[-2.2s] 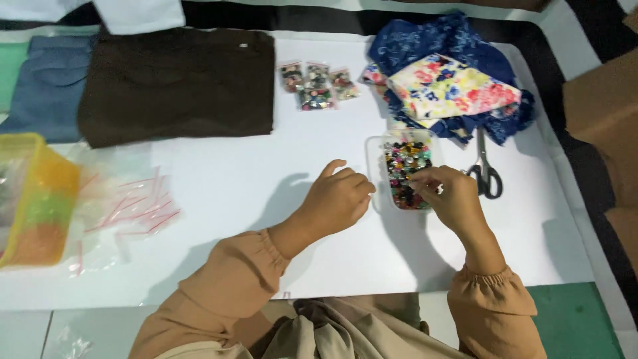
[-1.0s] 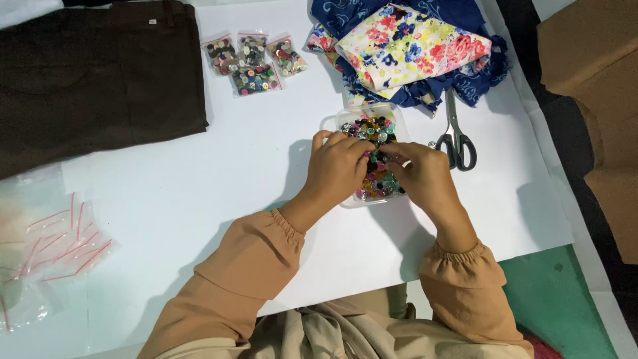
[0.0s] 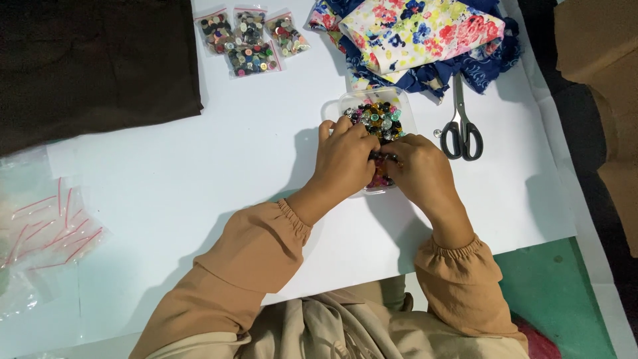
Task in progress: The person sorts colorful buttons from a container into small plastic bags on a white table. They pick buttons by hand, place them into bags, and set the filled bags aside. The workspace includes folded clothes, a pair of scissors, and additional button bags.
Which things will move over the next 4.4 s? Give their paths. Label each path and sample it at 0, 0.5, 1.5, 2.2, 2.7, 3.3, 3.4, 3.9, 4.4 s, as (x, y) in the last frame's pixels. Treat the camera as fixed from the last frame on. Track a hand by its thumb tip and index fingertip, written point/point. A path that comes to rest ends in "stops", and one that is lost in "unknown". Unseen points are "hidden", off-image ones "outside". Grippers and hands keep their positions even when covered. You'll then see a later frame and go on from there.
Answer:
round silver button: hidden hidden (341, 128) (215, 149) (219, 150) stops
round silver button: hidden hidden (363, 130) (226, 143) (221, 150) (232, 147) stops
left hand: (369, 160)/(374, 152) (375, 156)/(377, 156) (334, 133)/(338, 129) (209, 153)/(213, 147) (200, 148)/(205, 138) (358, 144)/(363, 136) (365, 135)/(369, 127) (362, 121)/(369, 120) (384, 129)/(387, 121)
right hand: (391, 161)/(384, 150) (391, 163)/(387, 149) (369, 142)/(362, 128) (229, 152)/(223, 145) (232, 160)/(221, 152) (404, 123)/(397, 117) (400, 124)/(397, 117) (397, 127)/(395, 126) (392, 121)/(393, 120)

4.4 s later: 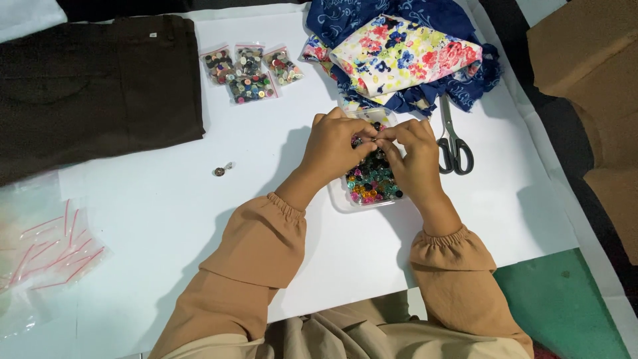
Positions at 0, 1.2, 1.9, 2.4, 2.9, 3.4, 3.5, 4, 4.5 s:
round silver button: hidden hidden hidden hidden hidden hidden (360, 163) (295, 171) (211, 181)
round silver button: hidden hidden hidden hidden hidden hidden (369, 164) (303, 166) (224, 174)
left hand: (370, 146)/(372, 138) (357, 162)/(359, 158) (355, 162)/(358, 158) (356, 164)/(357, 161) (355, 169)/(359, 164) (354, 168)/(358, 161) (354, 168)/(359, 162) (291, 175)/(295, 171) (207, 186)/(206, 169)
right hand: (377, 138)/(378, 137) (382, 163)/(381, 159) (376, 169)/(373, 162) (373, 173)/(372, 165) (369, 166)/(370, 161) (368, 165)/(371, 164) (373, 163)/(375, 163) (307, 168)/(310, 163) (232, 175)/(235, 173)

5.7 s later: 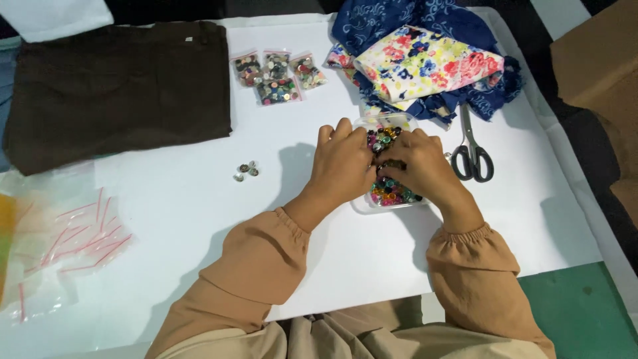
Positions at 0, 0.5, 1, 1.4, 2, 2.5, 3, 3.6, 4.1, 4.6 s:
round silver button: hidden hidden hidden hidden (360, 151) (241, 164) (241, 178) (247, 180) stops
round silver button: hidden hidden hidden hidden (366, 155) (267, 173) (252, 174) (261, 177) stops
left hand: (370, 166)/(362, 167) (364, 168)/(364, 169) (369, 169)/(370, 172) (370, 156)/(376, 156) (357, 155)/(366, 151) (235, 168)/(236, 164) (230, 183)/(227, 167) (225, 167)/(217, 156) (356, 164)/(362, 155) (380, 157)/(384, 139)
right hand: (384, 172)/(381, 160) (390, 166)/(385, 159) (390, 163)/(385, 153) (388, 163)/(386, 157) (372, 159)/(367, 153) (273, 176)/(266, 171) (255, 180)/(249, 175) (275, 160)/(267, 151) (402, 138)/(395, 129) (402, 162)/(395, 142)

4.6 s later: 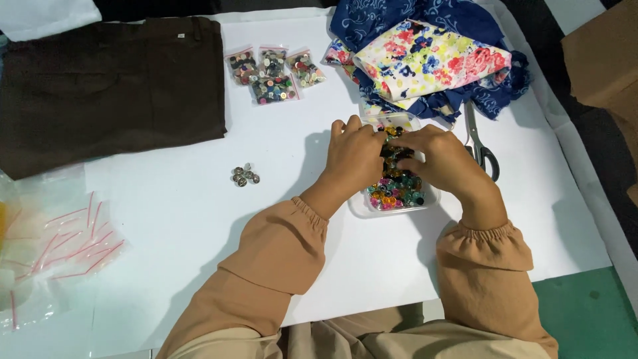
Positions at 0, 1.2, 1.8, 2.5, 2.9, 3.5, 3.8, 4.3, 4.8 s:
round silver button: hidden hidden hidden hidden hidden (356, 152) (244, 184) (230, 189) (228, 193)
round silver button: hidden hidden hidden hidden hidden (376, 139) (286, 169) (255, 181) (253, 188)
left hand: (378, 159)/(381, 141) (376, 162)/(381, 151) (377, 161)/(378, 160) (377, 162)/(375, 161) (377, 161)/(376, 159) (352, 161)/(352, 158) (236, 190)/(238, 189) (229, 199)/(227, 188) (226, 199)/(221, 188)
right hand: (400, 165)/(393, 144) (396, 158)/(387, 151) (401, 150)/(392, 145) (393, 157)/(394, 150) (395, 152)/(395, 147) (384, 134)/(377, 135) (287, 170)/(276, 171) (254, 184)/(247, 182) (249, 189)/(242, 188)

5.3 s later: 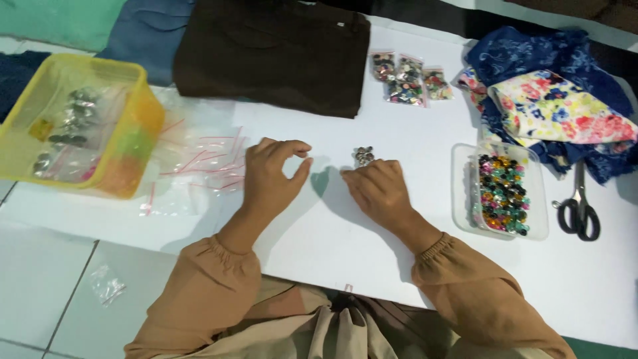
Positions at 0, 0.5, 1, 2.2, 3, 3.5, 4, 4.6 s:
small clear zip bag: hidden hidden (214, 151) (344, 116) (350, 139) (347, 138) (342, 128) (343, 129)
left hand: (307, 160)/(308, 149) (184, 165)/(180, 144) (207, 163)/(203, 138) (337, 122)/(332, 120) (365, 153)/(362, 115) (360, 148)/(358, 114) (356, 137)/(344, 110) (357, 140)/(345, 110)
right hand: (347, 176)/(343, 176) (222, 162)/(221, 160) (225, 142)/(212, 134) (363, 110)/(357, 97) (365, 136)/(357, 130) (356, 134)/(355, 122) (376, 171)/(379, 162) (374, 168)/(370, 164)

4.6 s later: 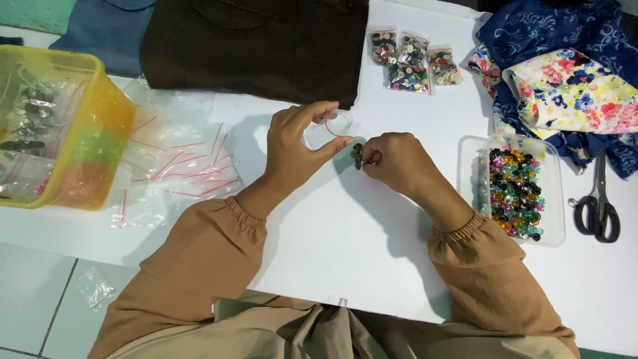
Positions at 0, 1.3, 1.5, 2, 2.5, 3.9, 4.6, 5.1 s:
small clear zip bag: (333, 128) (331, 131) (331, 133) (331, 134) (331, 132) (333, 130) (342, 138) (341, 138)
left hand: (350, 140)/(334, 105) (354, 143)/(341, 108) (355, 145)/(343, 109) (352, 146)/(340, 108) (353, 144)/(339, 107) (356, 140)/(341, 101) (365, 154)/(353, 115) (359, 151)/(349, 113)
right hand: (371, 167)/(366, 163) (370, 159)/(368, 149) (372, 166)/(370, 159) (367, 149)/(363, 138) (375, 127)/(373, 118) (362, 147)/(358, 136) (361, 131)/(361, 113) (371, 160)/(358, 149)

